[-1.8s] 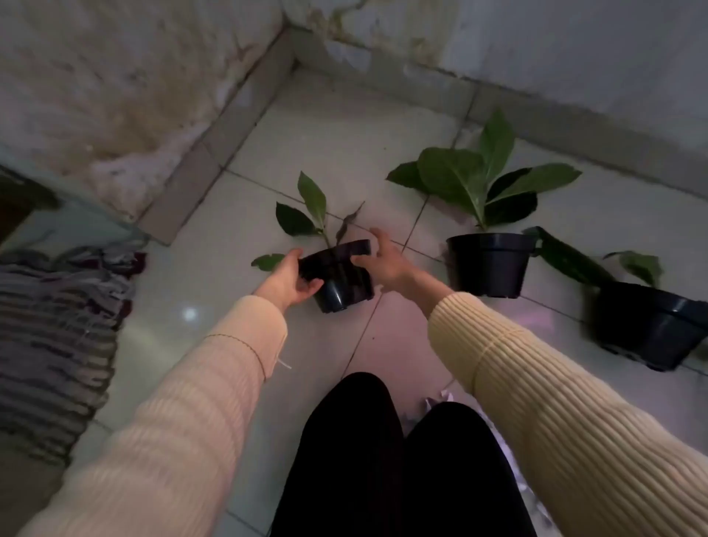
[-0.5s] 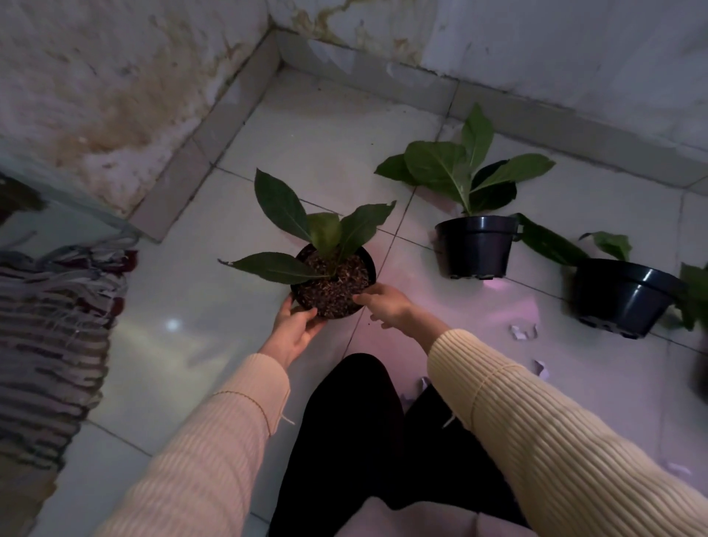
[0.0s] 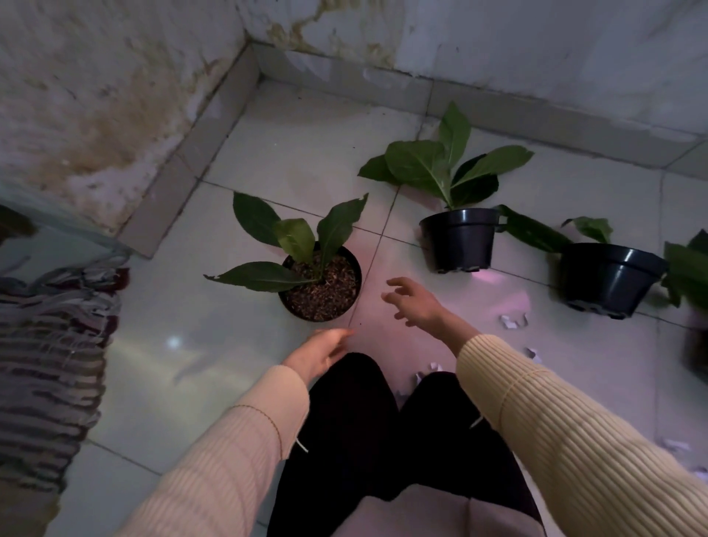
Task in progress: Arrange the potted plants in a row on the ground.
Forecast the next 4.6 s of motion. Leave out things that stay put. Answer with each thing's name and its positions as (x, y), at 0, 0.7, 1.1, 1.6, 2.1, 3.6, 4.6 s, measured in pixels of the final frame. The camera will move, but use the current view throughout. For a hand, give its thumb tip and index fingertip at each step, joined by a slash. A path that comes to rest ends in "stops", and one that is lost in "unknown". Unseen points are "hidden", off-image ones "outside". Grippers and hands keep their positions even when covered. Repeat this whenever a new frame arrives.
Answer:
potted plant with large broad leaves: (457, 215) (459, 219) (457, 225) (464, 235) (455, 242) (445, 237) (445, 237)
left hand: (354, 334)/(354, 331) (438, 216)/(417, 217) (437, 218)/(436, 227) (432, 237)/(434, 241) (422, 252)/(423, 257) (542, 349)/(550, 345) (610, 292)/(601, 290)
right hand: (383, 292)/(387, 281) (481, 219)/(507, 199) (481, 219)/(484, 210) (497, 248)/(493, 254) (467, 284)/(468, 290) outside (691, 384)/(696, 369)

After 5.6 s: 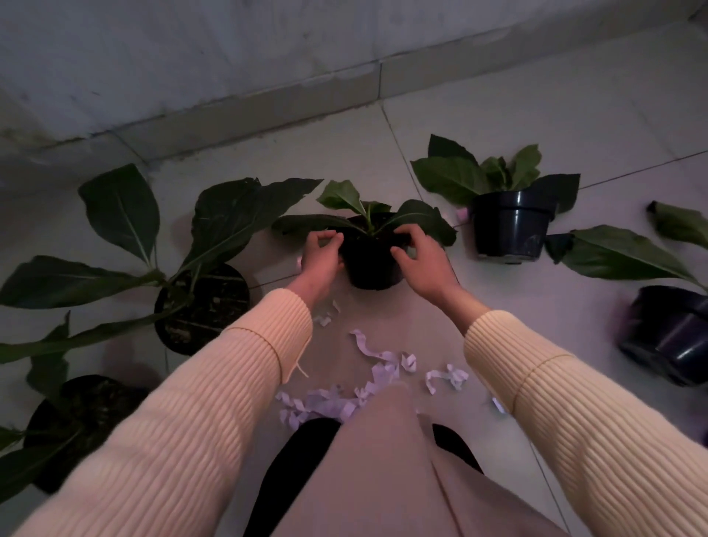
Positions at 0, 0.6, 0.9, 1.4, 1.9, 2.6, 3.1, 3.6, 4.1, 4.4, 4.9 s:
short potted plant with small leaves: (371, 244) (359, 241) stops
bushy potted plant: (509, 208) (509, 208) (509, 208) (509, 208) (507, 209) (509, 221) (506, 232) (514, 236) stops
left hand: (340, 236)/(337, 234) (329, 274)/(326, 258) (333, 267)/(318, 259) (430, 243)/(418, 234) (493, 215)/(484, 185) (477, 236)/(490, 221) (476, 267)/(475, 259) (492, 284)/(484, 268) (637, 393)/(640, 357) outside outside
right hand: (393, 247)/(395, 231) (374, 280)/(382, 267) (387, 273)/(390, 251) (512, 251)/(521, 237) (541, 223)/(550, 184) (520, 259)/(532, 234) (504, 295)/(503, 280) (568, 321)/(571, 295) outside outside outside

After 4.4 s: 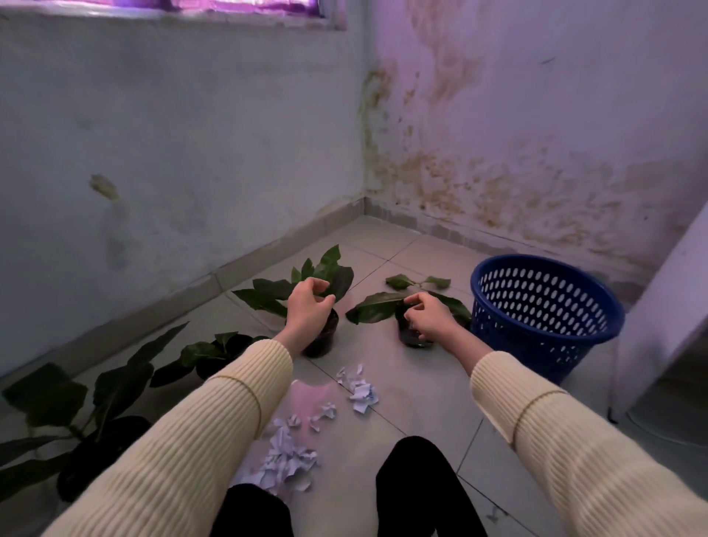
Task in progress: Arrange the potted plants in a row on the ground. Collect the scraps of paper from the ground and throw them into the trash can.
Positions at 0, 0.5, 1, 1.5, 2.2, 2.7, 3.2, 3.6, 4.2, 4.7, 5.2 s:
large bunch of white paper scraps: (281, 460) (281, 460) (281, 460) (281, 460) (281, 460) (281, 460) (281, 460) (281, 460) (281, 460) (298, 440) (314, 437)
left hand: (333, 294)/(328, 285) (365, 296)/(360, 288) (393, 303)/(391, 301) (402, 297)/(400, 293) (396, 301)/(395, 300) (388, 308)/(386, 310) (386, 319)/(381, 321) (329, 359)/(321, 360) (277, 471)/(228, 460) (310, 455)/(274, 411) (317, 435)/(301, 417)
right hand: (408, 312)/(403, 303) (441, 316)/(437, 308) (443, 324)/(442, 320) (433, 312)/(440, 307) (428, 304)/(427, 303) (418, 320)/(418, 322) (410, 329)/(416, 326) (386, 360)/(400, 341) (362, 402)/(359, 361) (341, 421)/(334, 379) (324, 441)/(309, 403)

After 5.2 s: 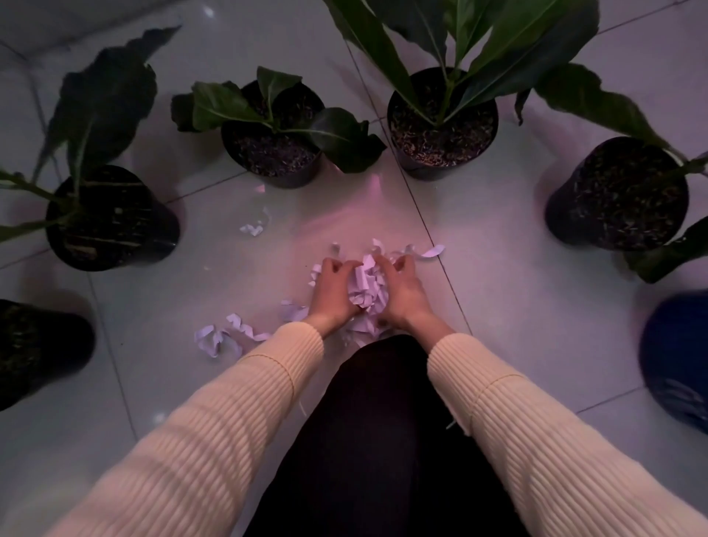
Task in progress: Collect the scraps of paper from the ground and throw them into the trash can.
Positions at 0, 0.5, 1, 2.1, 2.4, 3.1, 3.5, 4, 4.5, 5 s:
large bunch of white paper scraps: (367, 288) (380, 258) (538, 171) hidden outside hidden hidden hidden hidden hidden
white paper strip: hidden hidden hidden (641, 305) (641, 305) (641, 305) (641, 305) (606, 281) (581, 290) outside
left hand: (369, 304)/(359, 264) (389, 273)/(385, 250) (552, 217)/(548, 168) unknown
right hand: (376, 316)/(376, 253) (376, 290)/(387, 260) (533, 240)/(561, 187) unknown

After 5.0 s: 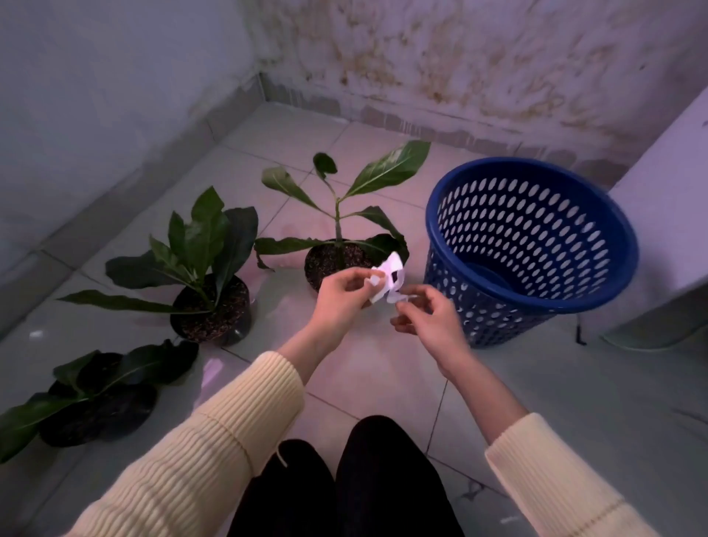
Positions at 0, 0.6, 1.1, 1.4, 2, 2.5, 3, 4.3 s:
white paper strip: (388, 277) (532, 238) hidden hidden hidden hidden hidden hidden
left hand: (382, 279)/(386, 277) (504, 234)/(504, 245) (488, 262)/(492, 256) (493, 265)/(501, 256) (479, 259)/(497, 260) (457, 264)/(464, 255) (262, 352)/(268, 340) outside
right hand: (398, 301)/(399, 291) (538, 255)/(539, 242) (528, 268)/(524, 260) (532, 268)/(523, 255) (534, 266)/(523, 264) (532, 261)/(527, 255) (402, 298)/(391, 291) outside/(202, 525)

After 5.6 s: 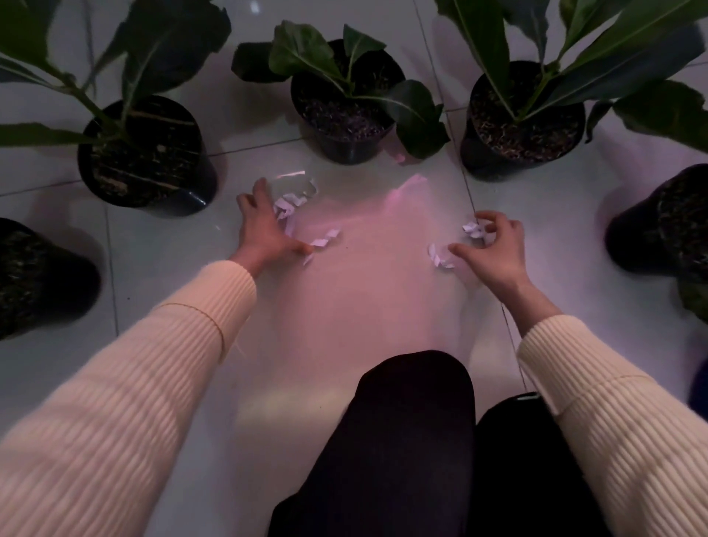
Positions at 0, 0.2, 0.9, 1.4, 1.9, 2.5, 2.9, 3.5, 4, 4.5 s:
small bunch of white paper scraps: (291, 207) (299, 203) (343, 230) (339, 251) (358, 209) (356, 217) (326, 214) (584, 188) outside outside
few small white paper scraps: (473, 231) (471, 226) (421, 266) (392, 275) (393, 257) (364, 266) (424, 274) outside outside outside
left hand: (313, 248)/(262, 181) (318, 248)/(284, 166) (349, 236)/(343, 223) (343, 248)/(343, 246) (358, 214)/(361, 207) (359, 217)/(356, 214) (333, 207)/(329, 211) (604, 186)/(588, 182) outside outside
right hand: (449, 245)/(472, 215) (440, 251)/(470, 214) (422, 265)/(418, 256) (401, 287)/(400, 283) (406, 264)/(405, 261) (375, 260)/(378, 258) (426, 284)/(427, 282) outside outside outside

